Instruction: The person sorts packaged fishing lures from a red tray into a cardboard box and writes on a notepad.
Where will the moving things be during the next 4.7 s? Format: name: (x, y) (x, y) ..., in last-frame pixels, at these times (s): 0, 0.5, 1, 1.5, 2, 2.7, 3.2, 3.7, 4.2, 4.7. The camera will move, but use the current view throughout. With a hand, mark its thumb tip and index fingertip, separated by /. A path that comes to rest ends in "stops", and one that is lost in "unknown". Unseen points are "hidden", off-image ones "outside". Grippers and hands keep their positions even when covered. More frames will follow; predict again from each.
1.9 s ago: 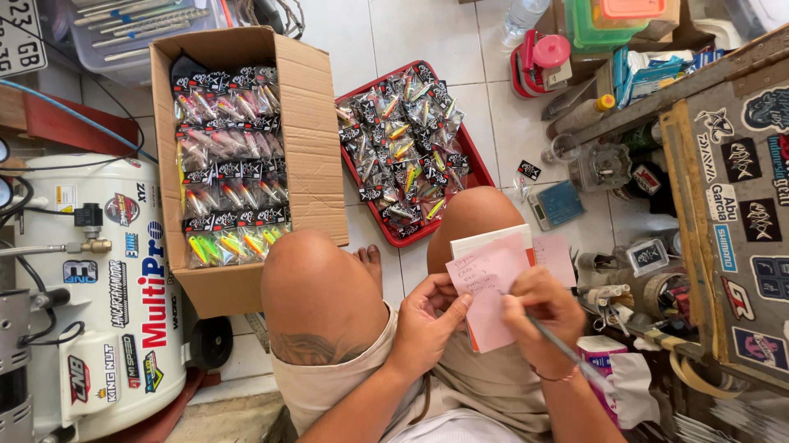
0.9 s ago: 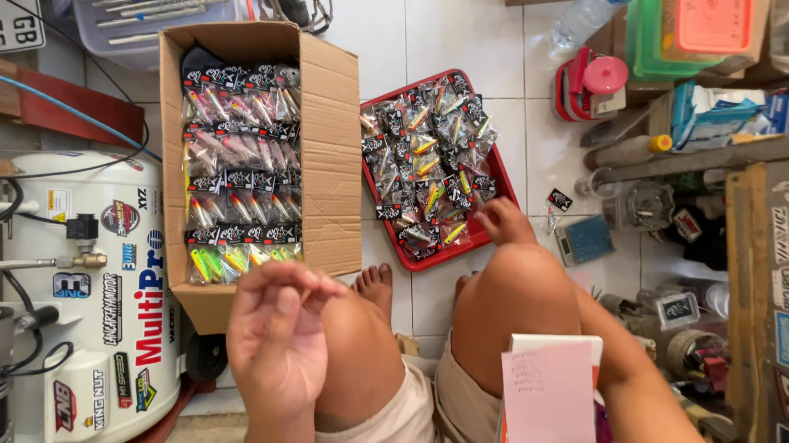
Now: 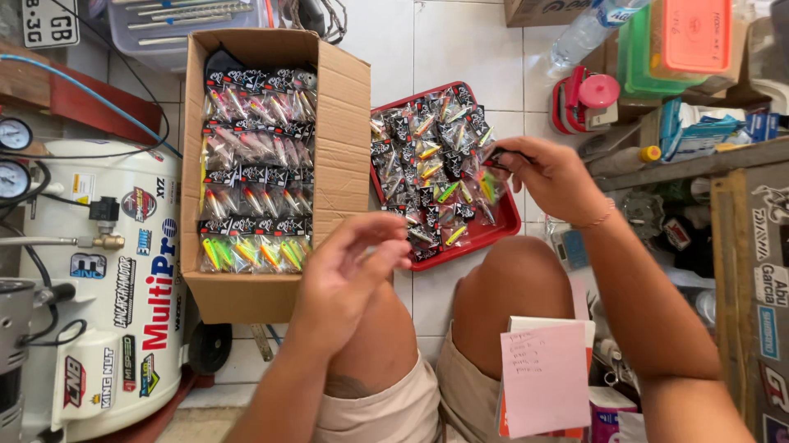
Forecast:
packaged neon green lure: (489, 182) (407, 239) (212, 239) (232, 247) (226, 253) (226, 253) hidden hidden hidden hidden
packaged neon green lure: (449, 191) (449, 191) (449, 191) (441, 188) (448, 166) (416, 192) (243, 245) (243, 254) (244, 273) (244, 273)
packaged neon green lure: hidden hidden hidden hidden hidden hidden (448, 183) (464, 180) (467, 241) (426, 224)
left hand: (397, 255)/(400, 233) (419, 187)/(422, 176) (204, 204)/(209, 199) (224, 249)/(218, 233) (345, 197)/(343, 182) (413, 163)/(415, 155) (232, 234)/(219, 223) (281, 204)/(270, 190) (463, 171)/(464, 159) (426, 178)/(430, 157)
right hand: (508, 166)/(495, 158) (452, 183)/(451, 186) (443, 185)/(441, 174) (437, 204)/(431, 171) (451, 171)/(464, 179) (476, 146)/(457, 143) (436, 188)/(444, 191) (471, 177)/(473, 169) (483, 176)/(489, 164) (455, 173)/(456, 178)

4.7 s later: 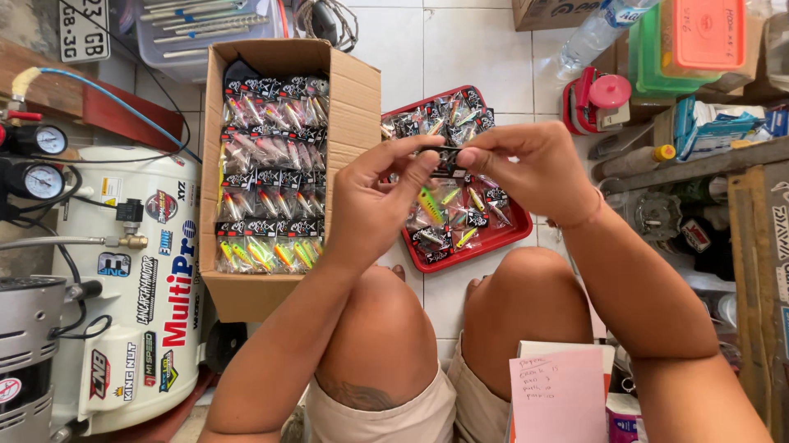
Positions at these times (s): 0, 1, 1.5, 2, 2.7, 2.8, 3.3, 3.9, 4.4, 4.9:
packaged neon green lure: (432, 198) (250, 244) (253, 271) (253, 271) hidden hidden hidden hidden hidden hidden
packaged neon green lure: hidden (452, 193) (449, 209) (444, 229) (281, 241) (283, 239) (281, 241) hidden hidden hidden
packaged neon green lure: hidden hidden hidden hidden hidden hidden (461, 197) (480, 169) (446, 213) (318, 205)
left hand: (434, 163)/(438, 143) (276, 245)/(261, 229) (437, 171)/(437, 157) (458, 195)/(457, 188) (280, 242)/(267, 217) (289, 243)/(268, 218) (293, 240)/(279, 229) (307, 210)/(311, 199) (436, 183)/(441, 179) (289, 171)/(294, 168)
right hand: (463, 162)/(464, 167) (459, 204)/(463, 200) (462, 220)/(465, 207) (471, 186)/(486, 173) (443, 193)/(463, 190) (443, 196)/(462, 190) (451, 207)/(469, 198) (475, 159)/(477, 160) (473, 175)/(469, 171) (504, 206)/(510, 230)

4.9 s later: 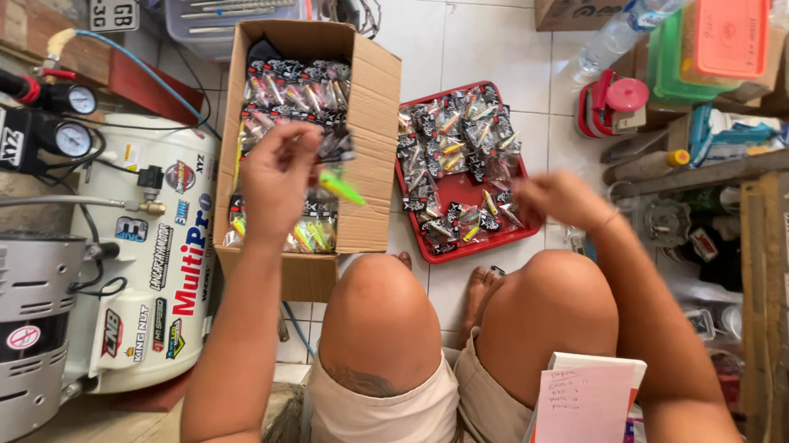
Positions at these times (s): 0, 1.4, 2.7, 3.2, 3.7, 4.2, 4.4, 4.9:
notepad with pink sheet: (584, 401) (546, 372) (540, 367) (567, 377) stops
dark pen: hidden (617, 420) (657, 416) hidden hidden hidden hidden hidden
packaged neon green lure: (338, 181) (307, 230) stops
left hand: (316, 142)/(320, 140) (528, 371)/(525, 332) (522, 367)/(517, 329) (440, 292)/(437, 246) (399, 184)/(399, 163) (405, 191)/(404, 170) (408, 192)/(409, 169) (415, 194)/(415, 173)
right hand: (516, 196)/(520, 220) (571, 361)/(583, 377) (606, 363)/(616, 378) (555, 248)/(555, 248) (479, 237)/(480, 233) (454, 252)/(459, 240) (463, 245)/(466, 238) (482, 225)/(491, 229)

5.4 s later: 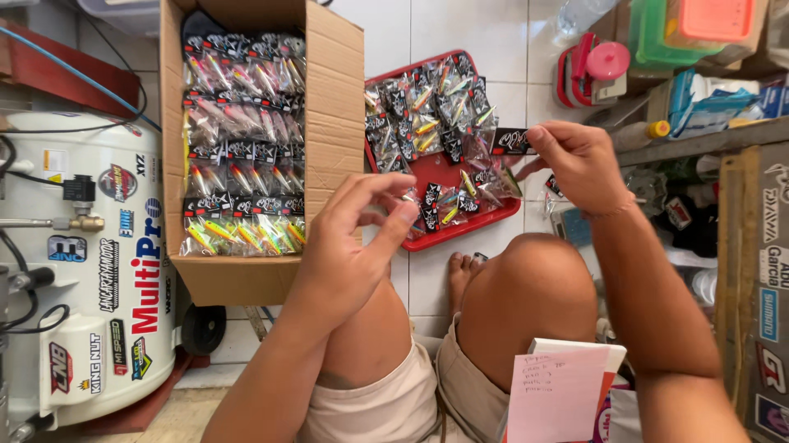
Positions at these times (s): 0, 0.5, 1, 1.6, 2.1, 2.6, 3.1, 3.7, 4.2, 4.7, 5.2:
packaged dark green and white lure: (507, 174) (470, 253) (257, 164) (286, 111) (282, 44) (294, 45) stops
packaged pale olive lure: hidden hidden hidden hidden hidden hidden hidden (464, 110) (450, 177) (412, 158) (230, 104)
left hand: (411, 214)/(416, 191) (473, 244)/(471, 232) (234, 143)/(229, 138) (279, 82)/(271, 70) (276, 2)/outside (297, 40)/(290, 22) (362, 186)/(363, 169) (364, 203)/(365, 189) (463, 132)/(466, 126) (417, 148)/(419, 152) (228, 92)/(217, 92)
right hand: (531, 138)/(521, 157) (492, 222)/(491, 240) (522, 152)/(514, 149) (490, 199)/(488, 196) (484, 205)/(478, 204) (484, 183)/(483, 178) (467, 184)/(488, 174) (461, 109)/(467, 77) (465, 143)/(469, 129) (474, 121)/(456, 104) (473, 127)/(463, 101)

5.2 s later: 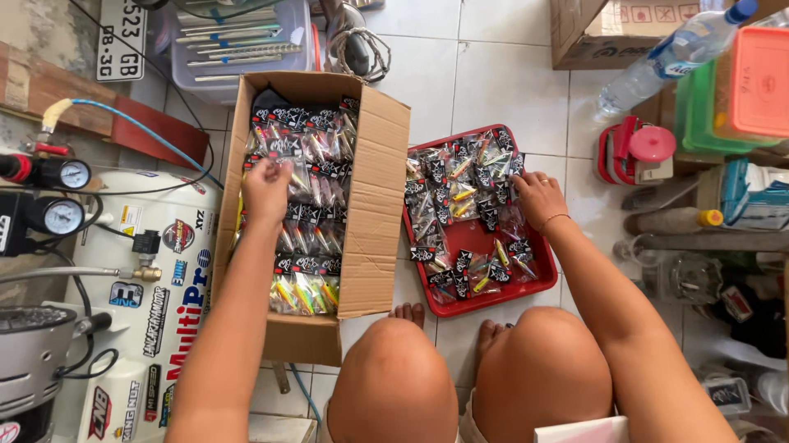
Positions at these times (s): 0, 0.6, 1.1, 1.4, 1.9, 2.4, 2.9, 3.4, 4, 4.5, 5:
packaged pale olive lure: (292, 172) (336, 123) (333, 125) (333, 125) (333, 125) (333, 125) (333, 125) (333, 125) hidden hidden hidden
packaged green and yellow lure: (513, 187) (537, 214) (511, 251) (516, 294) (455, 207) (299, 141) (319, 118) (315, 136) (315, 136) hidden hidden
packaged light green lure: hidden hidden hidden hidden hidden hidden (524, 168) (507, 226) (515, 304) (298, 159) (306, 117)
left hand: (294, 168)/(285, 166) (335, 124)/(332, 113) (512, 213)/(509, 202) (509, 240)/(510, 227) (439, 188)/(441, 186) (286, 122)/(283, 122) (319, 123)/(313, 109) (482, 218)/(481, 196) (497, 257)/(501, 254) (283, 141)/(286, 142) (308, 124)/(307, 118)
right hand: (517, 202)/(508, 177) (549, 215)/(553, 218) (516, 229)/(513, 243) (532, 231)/(521, 243) (540, 155)/(525, 153) (510, 185)/(512, 151) (535, 160)/(534, 157) (526, 207)/(541, 173) (547, 240)/(546, 247) (492, 190)/(488, 161) (487, 182)/(489, 174)

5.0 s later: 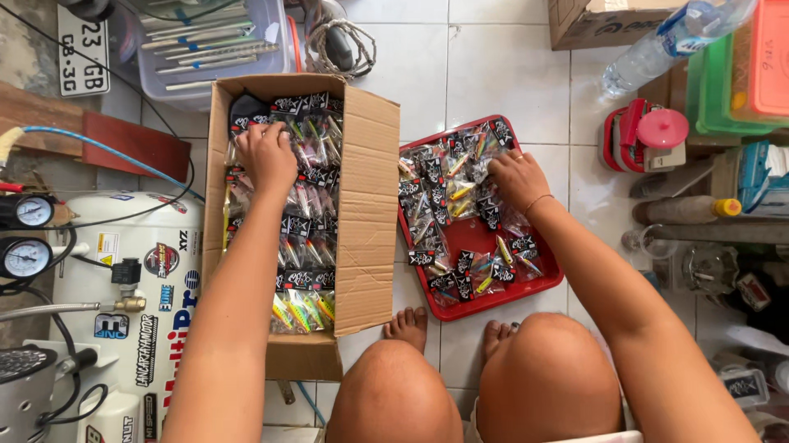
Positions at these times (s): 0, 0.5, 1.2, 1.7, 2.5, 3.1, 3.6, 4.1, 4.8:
packaged light green lure: (284, 126) (278, 146) (278, 146) hidden hidden hidden hidden hidden hidden
packaged silvery green lure: (498, 178) (485, 228) (486, 319) (279, 165) (253, 129) (220, 224) (220, 224) hidden hidden
packaged pale green lure: hidden hidden hidden hidden (508, 190) (479, 304) (483, 330) (284, 142) (306, 135)
left hand: (287, 132)/(286, 125) (435, 205)/(432, 188) (493, 302)/(497, 289) (260, 162)/(253, 149) (269, 145)/(264, 126) (493, 276)/(491, 257) (482, 304)/(483, 289) (279, 138)/(264, 130) (375, 232)/(356, 196)
right hand: (484, 180)/(486, 172) (509, 200)/(496, 194) (523, 275)/(517, 274) (496, 191)/(508, 191) (507, 167)/(514, 171) (519, 282)/(518, 265) (517, 303)/(502, 309) (532, 223)/(522, 206) (507, 210)/(515, 187)

